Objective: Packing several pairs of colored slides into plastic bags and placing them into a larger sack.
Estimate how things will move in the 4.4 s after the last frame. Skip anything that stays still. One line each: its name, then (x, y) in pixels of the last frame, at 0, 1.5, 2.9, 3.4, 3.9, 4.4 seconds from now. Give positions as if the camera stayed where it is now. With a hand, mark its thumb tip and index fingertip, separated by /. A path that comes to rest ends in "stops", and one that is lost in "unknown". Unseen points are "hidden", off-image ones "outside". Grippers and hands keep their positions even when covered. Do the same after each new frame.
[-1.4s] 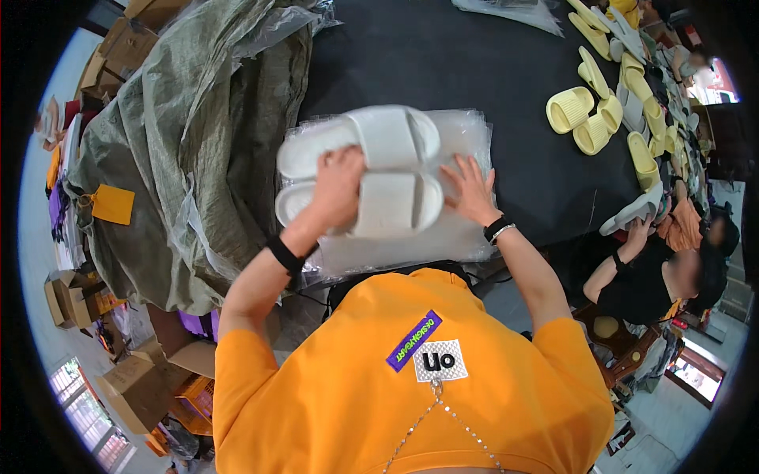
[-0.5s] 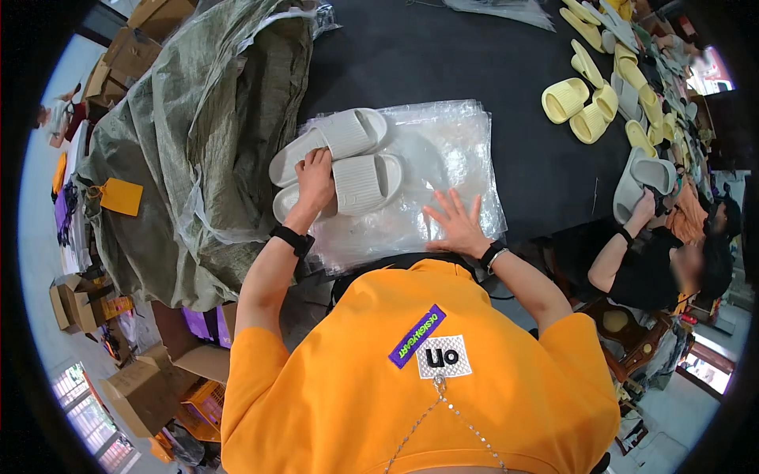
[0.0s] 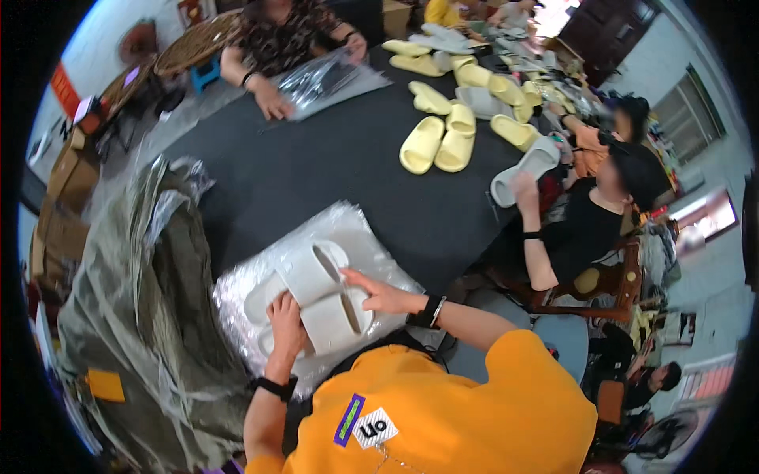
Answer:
stack of clear plastic bags: (318, 296) (315, 296) (317, 300) (325, 301) (326, 309) (318, 306)
left hand: (301, 315)/(298, 294) (324, 344)/(307, 318) (268, 285)/(247, 254) (306, 256)/(296, 233) (281, 270)/(276, 261) (265, 282)/(257, 261)
right hand: (361, 308)/(341, 271) (365, 346)/(346, 325) (378, 275)/(378, 250) (374, 255)/(379, 224) (325, 249)/(321, 229) (350, 285)/(328, 261)

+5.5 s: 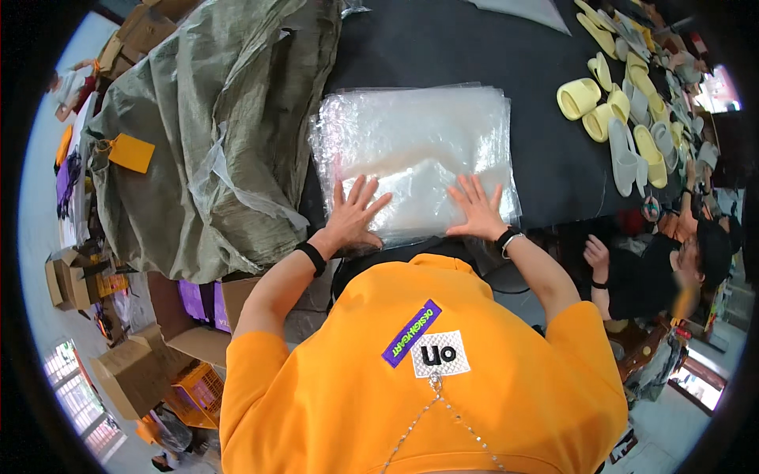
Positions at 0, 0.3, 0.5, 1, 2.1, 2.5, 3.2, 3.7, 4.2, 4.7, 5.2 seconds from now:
pair of yellow slides: hidden hidden hidden (230, 109) (250, 122) (259, 109) (414, 145) (415, 148) (413, 145) (412, 141) (415, 148)
clear plastic bag: hidden hidden hidden hidden hidden (265, 91) (385, 135) (398, 141) stops
large green woven sack: (213, 142) (213, 142) (213, 142) (218, 129) (217, 126) (208, 128) stops
left hand: (378, 247)/(389, 195) (379, 245)/(391, 195) (380, 234)/(388, 193) (215, 118)/(217, 119) (228, 124)/(216, 118) (243, 79)/(236, 72) (370, 137)/(368, 116) (322, 83)/(313, 76) (337, 71)/(330, 76) (307, 71)/(312, 77) (291, 79)/(283, 75)
right hand: (450, 234)/(452, 189) (455, 232)/(454, 189) (457, 232)/(454, 190) (455, 230)/(456, 194) (473, 194)/(473, 177) (470, 190)/(469, 172) (464, 157)/(468, 149) (488, 134)/(484, 141) (486, 115)/(483, 121) (483, 103)/(478, 106) (480, 106)/(478, 106)

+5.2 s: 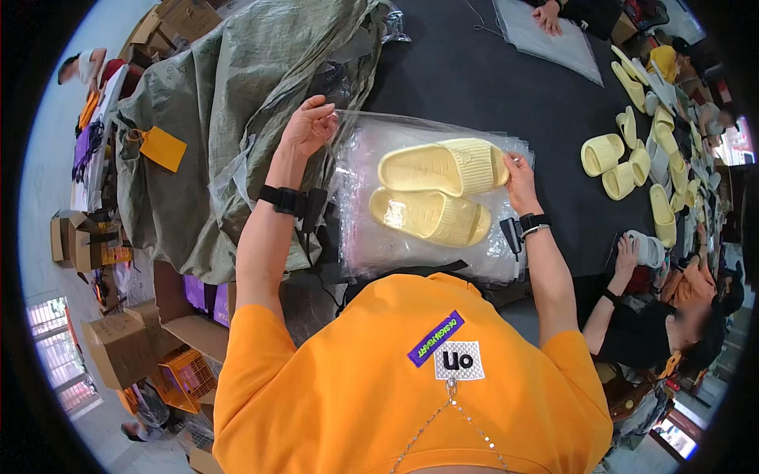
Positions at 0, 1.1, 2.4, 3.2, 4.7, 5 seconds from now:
pair of yellow slides: (439, 190) (434, 191) (335, 177) (465, 191) (439, 154) (461, 182)
clear plastic bag: (425, 185) (418, 200) (433, 201) (431, 206) (438, 213) (434, 208)
left hand: (328, 105)/(320, 99) (352, 218)/(366, 213) (325, 189)/(324, 173) (459, 194)/(467, 183) (425, 160)/(431, 150) (457, 184)/(463, 174)
right hand: (506, 156)/(504, 154) (488, 222)/(488, 218) (523, 225)/(518, 226) (496, 247)/(510, 229) (503, 264)/(502, 251) (502, 265)/(502, 251)

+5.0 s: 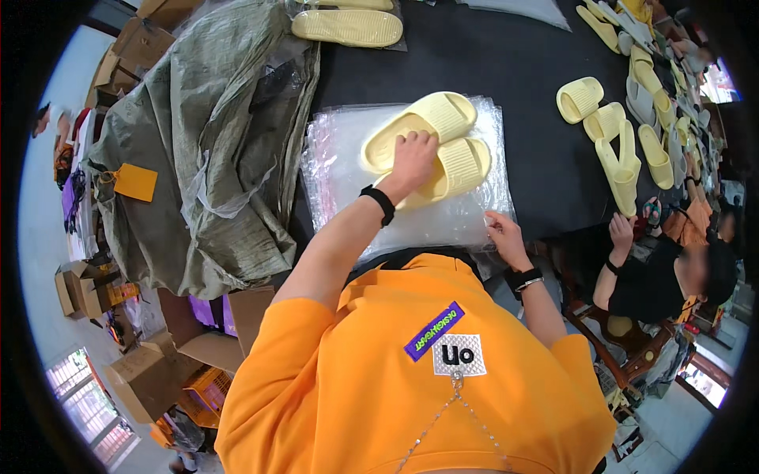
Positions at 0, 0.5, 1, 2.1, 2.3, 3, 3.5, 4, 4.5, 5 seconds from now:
pair of yellow slides: (428, 150) (392, 119) (475, 152) hidden hidden hidden hidden hidden hidden hidden
pair of black slides: hidden hidden hidden hidden (273, 86) (319, 109) (360, 132) (395, 178) (391, 181) (403, 179)
clear plastic bag: hidden hidden hidden hidden (277, 83) (284, 80) (358, 121) (392, 178) stops
left hand: (425, 154)/(430, 143) (383, 136)/(388, 124) (407, 166)/(408, 140) (226, 116)/(223, 114) (255, 107)/(235, 94) (267, 110)/(251, 88) (381, 199)/(385, 165) (326, 176)/(317, 159) (317, 160)/(319, 149) (346, 165)/(370, 141)
right hand: (490, 230)/(487, 215) (487, 201)/(496, 174) (516, 168)/(516, 153) (447, 213)/(443, 184) (447, 214)/(442, 184) (448, 220)/(444, 189) (483, 158)/(457, 165) (475, 185)/(473, 175) (470, 183)/(467, 172) (478, 183)/(477, 173)

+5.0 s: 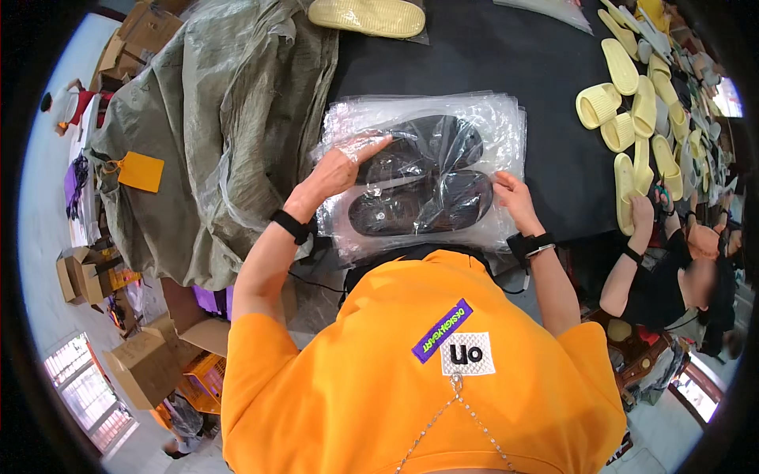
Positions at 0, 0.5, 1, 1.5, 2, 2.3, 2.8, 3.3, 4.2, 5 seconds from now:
pair of black slides: (421, 175) (414, 172) (421, 170) (353, 163) (277, 87) (444, 145) (373, 95) (319, 169) (353, 133) (464, 158)
clear plastic bag: (412, 178) (404, 180) (410, 176) (426, 176) (425, 173) (422, 181) (429, 179) (430, 175) (432, 177) (440, 171)
left hand: (364, 159)/(391, 137) (375, 187)/(396, 176) (426, 183)/(424, 170) (346, 173)/(348, 166) (260, 111)/(256, 86) (456, 163)/(459, 152) (389, 99)/(388, 85) (314, 176)/(310, 170) (351, 130)/(347, 121) (422, 177)/(423, 145)
right hand: (496, 184)/(495, 173) (495, 188)/(493, 179) (491, 186)/(489, 178) (517, 211)/(514, 214) (512, 214)/(510, 217) (499, 219)/(498, 220) (499, 218)/(501, 209) (510, 218)/(507, 215) (447, 235)/(459, 197) (546, 182)/(548, 160)

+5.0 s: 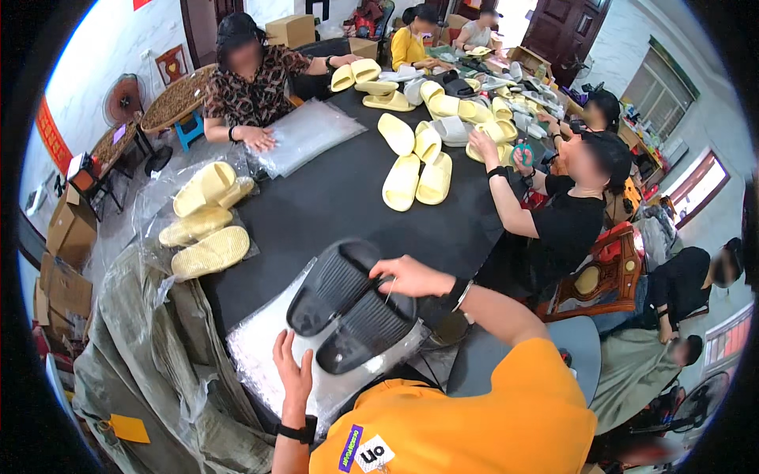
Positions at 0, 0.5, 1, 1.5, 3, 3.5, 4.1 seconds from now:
pair of black slides: (352, 306) (405, 137) stops
bagged pair of white slides: hidden hidden hidden hidden (178, 325) (213, 359) (296, 314)
large green woven sack: (154, 361) (154, 361) (154, 361) (169, 408) (166, 388) (173, 402) (173, 402)
left hand: (308, 352)/(291, 333) (322, 382)/(315, 370) (260, 368)/(254, 358) (158, 405)/(155, 408) (174, 359)/(164, 347) (228, 402)/(218, 396) (270, 368)/(273, 360)
right hand: (383, 289)/(373, 274) (396, 231)/(398, 195) (359, 355)/(338, 327) (361, 358)/(336, 333) (374, 361)/(352, 332) (355, 347)/(343, 328) (354, 298)/(351, 297)

